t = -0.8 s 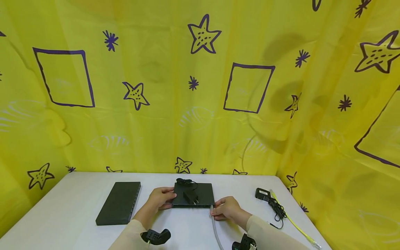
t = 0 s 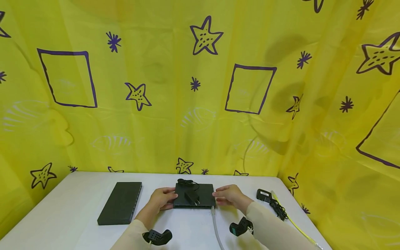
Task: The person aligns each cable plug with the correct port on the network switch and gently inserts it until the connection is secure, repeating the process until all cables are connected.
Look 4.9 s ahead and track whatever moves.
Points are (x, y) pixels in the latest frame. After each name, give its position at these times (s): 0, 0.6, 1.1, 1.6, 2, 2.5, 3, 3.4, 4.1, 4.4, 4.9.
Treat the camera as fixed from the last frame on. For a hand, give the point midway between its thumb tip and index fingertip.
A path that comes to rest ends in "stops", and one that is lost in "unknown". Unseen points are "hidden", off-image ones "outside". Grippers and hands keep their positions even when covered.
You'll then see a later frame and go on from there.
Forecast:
black network switch: (194, 196) (194, 195) (189, 194) (180, 193) (176, 193) stops
black network switch: (121, 203) (121, 203) (121, 203) (121, 203) (121, 203) (121, 203) (122, 202) (122, 202) (121, 212) (122, 222) (129, 235)
black power adapter with bundled cord: (191, 192) (190, 192) (185, 191) (177, 191) (172, 190) stops
left hand: (179, 193) (178, 194) (174, 194) (164, 192) (160, 193) (140, 183) unknown
right hand: (217, 195) (216, 196) (210, 195) (201, 194) (197, 194) stops

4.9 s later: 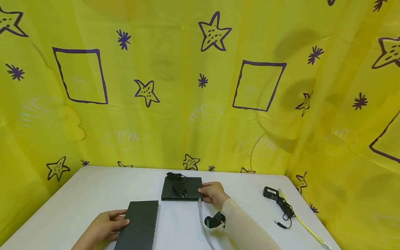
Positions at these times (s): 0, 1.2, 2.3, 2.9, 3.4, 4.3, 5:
black network switch: (182, 188) (174, 186) (163, 184) stops
black network switch: (138, 227) (151, 233) stops
black power adapter with bundled cord: (179, 185) (170, 182) (159, 181) stops
left hand: (130, 218) (142, 227) stops
right hand: (203, 190) (194, 186) (183, 186) (184, 186) (181, 204) (168, 239) (168, 239)

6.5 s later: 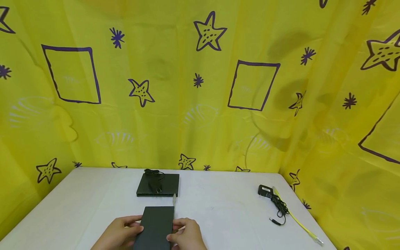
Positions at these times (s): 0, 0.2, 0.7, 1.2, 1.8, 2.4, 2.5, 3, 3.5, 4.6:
black network switch: (154, 231) (157, 229) (166, 225) (174, 222) (186, 219) (194, 215) (196, 216) (203, 215) (208, 215) (212, 213)
left hand: (145, 224) (149, 221) (158, 216) (165, 212) (176, 208) (185, 204) (186, 204) (193, 204) (198, 204) (202, 203)
right hand: (172, 232) (175, 230) (184, 223) (191, 219) (201, 215) (210, 212) (211, 211) (218, 212) (223, 211) (226, 209)

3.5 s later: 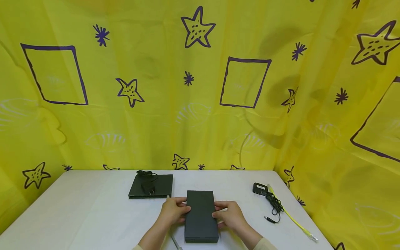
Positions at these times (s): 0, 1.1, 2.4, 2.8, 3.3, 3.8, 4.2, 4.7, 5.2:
black network switch: (201, 215) (206, 213) (205, 208) (204, 204) (204, 204) (206, 204) stops
right hand: (216, 211) (220, 209) (219, 205) (219, 196) (216, 187) (222, 190) (226, 192) (215, 186) (214, 187)

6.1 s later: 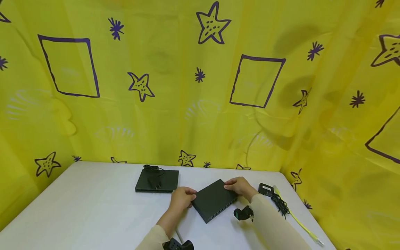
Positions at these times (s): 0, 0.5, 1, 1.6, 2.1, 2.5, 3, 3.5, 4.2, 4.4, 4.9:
black network switch: (214, 200) (214, 200) (215, 200) (215, 197) (216, 194) (216, 195) (216, 194) (215, 189) (214, 184) stops
left hand: (199, 196) (199, 198) (200, 203) (199, 197) (199, 192) (199, 192) (200, 191) (199, 187) (198, 183) stops
right hand: (228, 187) (229, 188) (230, 188) (232, 188) (235, 192) (236, 194) (236, 193) (235, 189) (233, 183) (234, 183) (237, 184)

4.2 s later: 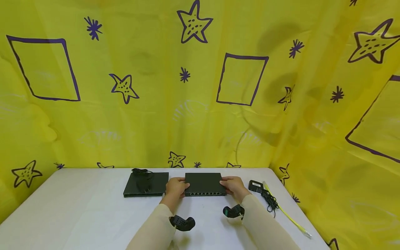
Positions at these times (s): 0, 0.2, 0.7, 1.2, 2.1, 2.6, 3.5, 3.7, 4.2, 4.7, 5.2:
black power adapter with label and cord: (264, 194) (264, 194) (264, 194) (264, 194) (264, 193) (264, 192) (260, 190) (258, 189) (257, 189) (255, 190) (254, 190)
right hand: (223, 182) (224, 182) (227, 183) (250, 184) (267, 216) (267, 219) (256, 215) (251, 214) (240, 208) (230, 205) (228, 202)

